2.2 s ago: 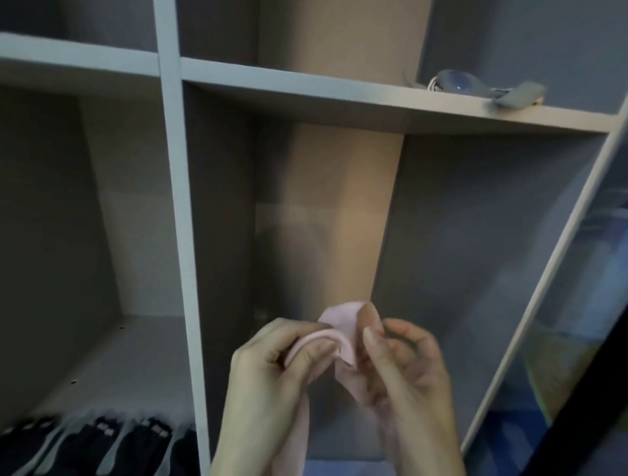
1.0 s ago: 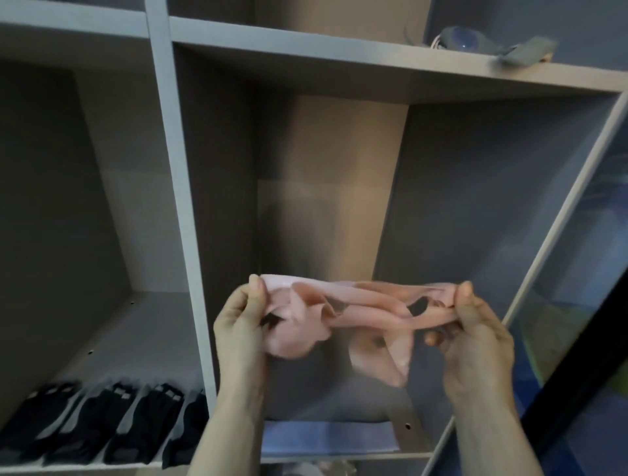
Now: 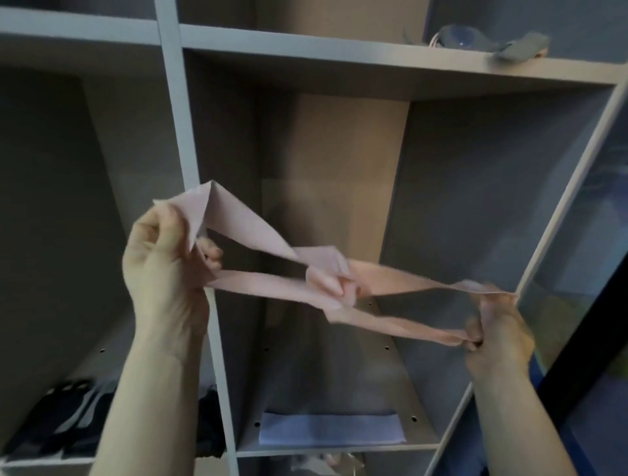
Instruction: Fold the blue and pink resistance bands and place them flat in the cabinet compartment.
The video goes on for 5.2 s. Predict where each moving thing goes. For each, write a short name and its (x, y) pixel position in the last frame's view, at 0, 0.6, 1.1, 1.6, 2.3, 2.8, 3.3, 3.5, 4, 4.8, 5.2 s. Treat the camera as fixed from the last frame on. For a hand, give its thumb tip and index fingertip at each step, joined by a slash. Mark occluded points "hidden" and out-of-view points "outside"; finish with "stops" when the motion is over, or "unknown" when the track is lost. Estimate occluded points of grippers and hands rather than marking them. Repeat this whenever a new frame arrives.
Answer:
pink resistance band: (240, 245) (287, 357) (292, 369) (289, 360) (284, 384) (320, 339) (319, 358) (331, 341) (311, 340) hidden hidden
pink resistance band with white label: (407, 304) (382, 335) (348, 342) (339, 352) (328, 347) (355, 342) (369, 352) (355, 364) (354, 364) (334, 357) (328, 343)
left hand: (172, 197)/(190, 203) (328, 263)/(301, 225) (334, 265)/(332, 276) (333, 281)/(338, 278) (342, 266)/(345, 268) (332, 268)/(324, 233) (337, 280)/(332, 257) (332, 277)/(333, 273) (314, 262)/(316, 259) (316, 259)/(337, 258) (339, 268)/(338, 260)
right hand: (487, 292)/(480, 281) (389, 266)/(382, 273) (363, 286)/(352, 284) (350, 284)/(347, 268) (350, 268)/(336, 263) (348, 288)/(335, 284) (351, 290)/(337, 288) (350, 290)/(337, 285) (356, 280)/(350, 282) (335, 270)/(350, 266) (346, 262)/(352, 266)

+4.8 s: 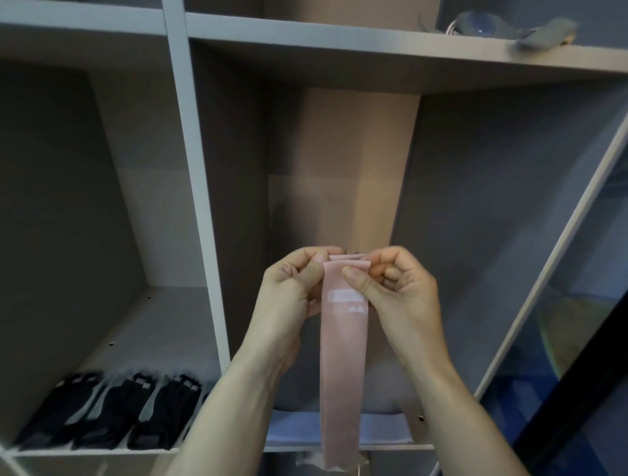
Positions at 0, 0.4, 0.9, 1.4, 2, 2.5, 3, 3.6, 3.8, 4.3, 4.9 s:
pink resistance band with white label: (343, 358) (339, 344) (344, 327) (350, 356) (343, 375) (339, 394) (329, 397) stops
left hand: (325, 257)/(346, 256) (348, 267)/(347, 258) (316, 247)/(315, 254) (268, 308)/(274, 311) (281, 358)/(280, 371) (276, 384)/(272, 395) (291, 361)/(286, 357) (263, 339)/(261, 325) (163, 355)/(157, 340) outside outside
right hand: (345, 269)/(360, 265) (355, 261)/(362, 265) (329, 329)/(329, 323) (388, 380)/(386, 377) (393, 376)/(395, 383) (387, 393)/(400, 409) (382, 370)/(388, 361) (317, 337)/(313, 318) (257, 356)/(251, 334) outside outside

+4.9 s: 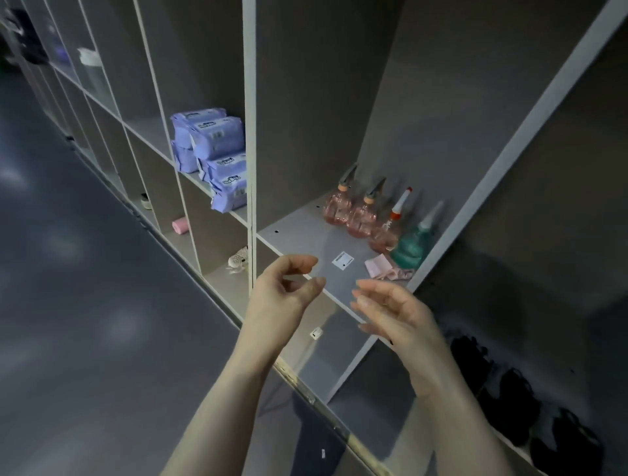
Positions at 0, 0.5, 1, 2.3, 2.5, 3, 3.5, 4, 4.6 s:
pink resistance band: (388, 269) (388, 269) (388, 267) (361, 163) (373, 169) (381, 215) (503, 327) outside outside
left hand: (324, 277)/(321, 261) (329, 223)/(328, 214) (325, 191)/(330, 191) (366, 143)/(375, 169) (364, 166)/(359, 180) (385, 198)/(385, 212) (508, 311)/(537, 293) outside outside
right hand: (358, 299)/(356, 284) (349, 259)/(358, 250) (365, 272)/(377, 270) (349, 169)/(357, 176) (347, 178)/(364, 181) (385, 205)/(375, 208) (529, 306)/(502, 319) outside unknown

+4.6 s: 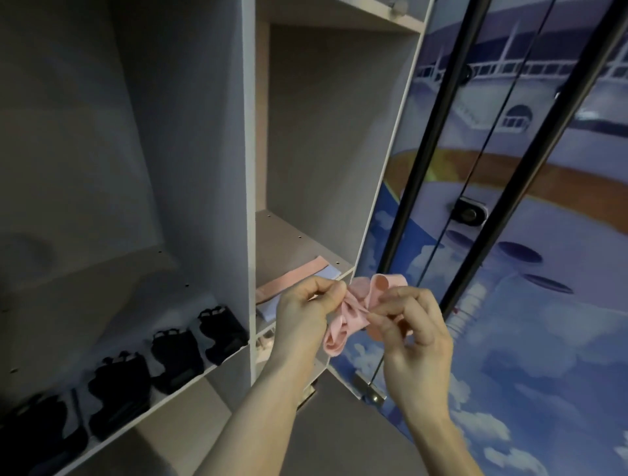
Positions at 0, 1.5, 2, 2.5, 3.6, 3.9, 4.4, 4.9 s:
pink resistance band: (359, 309) (355, 203) (340, 205) (324, 194) (334, 191) (332, 194) (334, 209) (335, 196)
left hand: (343, 286)/(349, 297) (350, 198)/(344, 190) (328, 193)/(328, 198) (307, 186)/(308, 181) (322, 187)/(310, 177) (303, 176)/(302, 166) (337, 183)/(348, 147) (305, 162)/(308, 159)
right hand: (373, 313)/(371, 319) (357, 195)/(357, 190) (346, 201)/(353, 203) (331, 203)/(327, 191) (339, 187)/(344, 181) (342, 176)/(336, 182) (336, 196)/(323, 178) (334, 188)/(336, 172)

